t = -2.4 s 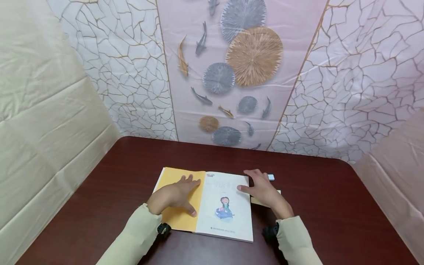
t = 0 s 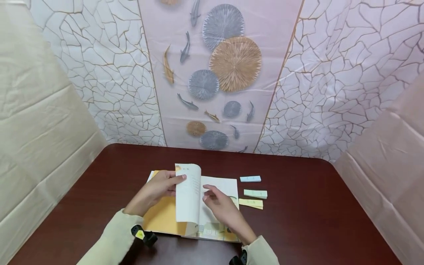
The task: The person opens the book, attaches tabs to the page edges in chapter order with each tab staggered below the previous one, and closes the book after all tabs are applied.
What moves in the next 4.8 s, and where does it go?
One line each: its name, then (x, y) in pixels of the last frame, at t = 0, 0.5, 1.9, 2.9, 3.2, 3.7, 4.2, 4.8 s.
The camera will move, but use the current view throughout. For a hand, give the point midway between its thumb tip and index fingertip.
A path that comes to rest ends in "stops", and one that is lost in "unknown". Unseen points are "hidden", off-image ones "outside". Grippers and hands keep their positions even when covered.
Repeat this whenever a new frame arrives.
left hand: (191, 178) (165, 178) (190, 200) (192, 203) (193, 203) (199, 204) (205, 180) (167, 180)
right hand: (206, 190) (190, 206) (202, 203) (232, 189) (232, 177) (224, 180) (209, 186) (195, 201)

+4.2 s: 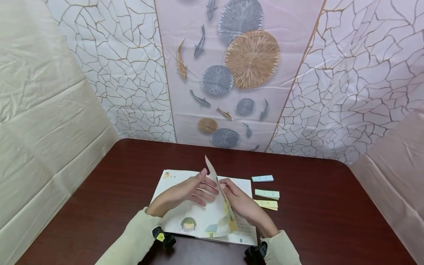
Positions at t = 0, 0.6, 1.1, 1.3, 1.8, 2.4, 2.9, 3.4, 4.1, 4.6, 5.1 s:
pad of blue sticky tabs: (262, 178) (262, 178) (262, 178) (262, 178) (262, 178) (262, 178) (262, 178) (258, 179) (228, 187) (218, 202) (220, 203)
left hand: (217, 179) (178, 177) (169, 181) (178, 177) (202, 203) (203, 204) (202, 203) (202, 203) (204, 201) (212, 193) (216, 200)
right hand: (221, 185) (206, 200) (202, 211) (201, 211) (206, 211) (215, 201) (253, 179) (261, 178) (235, 187) (223, 202) (224, 203)

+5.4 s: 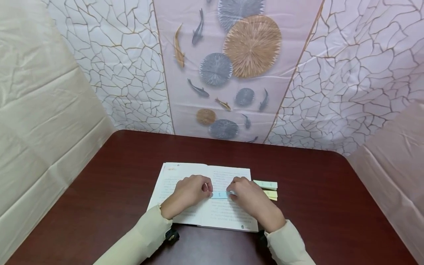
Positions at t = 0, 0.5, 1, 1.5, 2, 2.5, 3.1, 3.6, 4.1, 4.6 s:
single blue sticky tab: hidden hidden hidden (220, 192) (236, 182) (253, 179) (252, 181) (253, 182) (254, 181) (257, 180)
right hand: (233, 195) (228, 195) (223, 193) (224, 192) (242, 181) (256, 177) (253, 178) (255, 178) (255, 177) (234, 184)

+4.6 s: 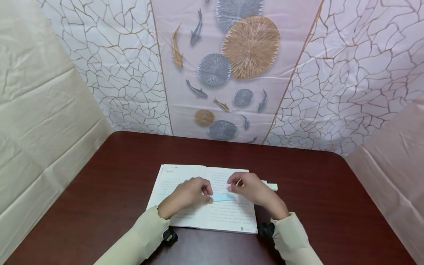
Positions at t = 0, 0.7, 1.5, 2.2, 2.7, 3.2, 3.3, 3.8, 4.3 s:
pad of blue sticky tabs: (223, 197) (222, 200) (250, 176) (266, 172) (264, 173) stops
right hand: (233, 186) (228, 199) (255, 177) (269, 173) (269, 174) (260, 165) (255, 166) (242, 178) (242, 179)

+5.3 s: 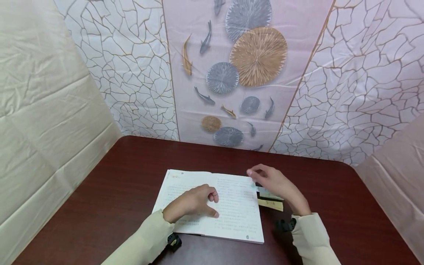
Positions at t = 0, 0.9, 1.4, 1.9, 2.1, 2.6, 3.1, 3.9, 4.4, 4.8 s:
single blue sticky tab: (258, 189) hidden hidden (247, 169) (225, 165) (201, 168) (202, 173) hidden hidden hidden
left hand: (220, 209) (223, 206) (228, 200) (238, 187) (237, 181) (221, 182) (224, 186) (183, 190) (172, 185) (181, 185)
right hand: (251, 173) (249, 181) (255, 170) (258, 158) (249, 158) (233, 170) (237, 172) (236, 187) (208, 210) (208, 210)

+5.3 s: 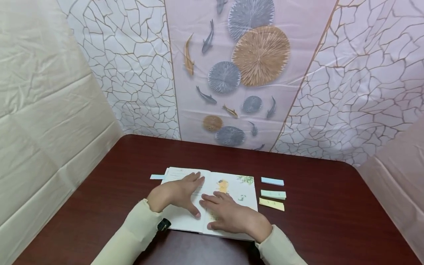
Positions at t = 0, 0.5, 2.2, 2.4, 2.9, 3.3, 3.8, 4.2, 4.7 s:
left hand: (207, 195) (208, 199) (216, 201) (223, 187) (217, 170) (195, 171) (171, 183) (168, 191) (171, 185)
right hand: (208, 213) (218, 203) (243, 167) unknown

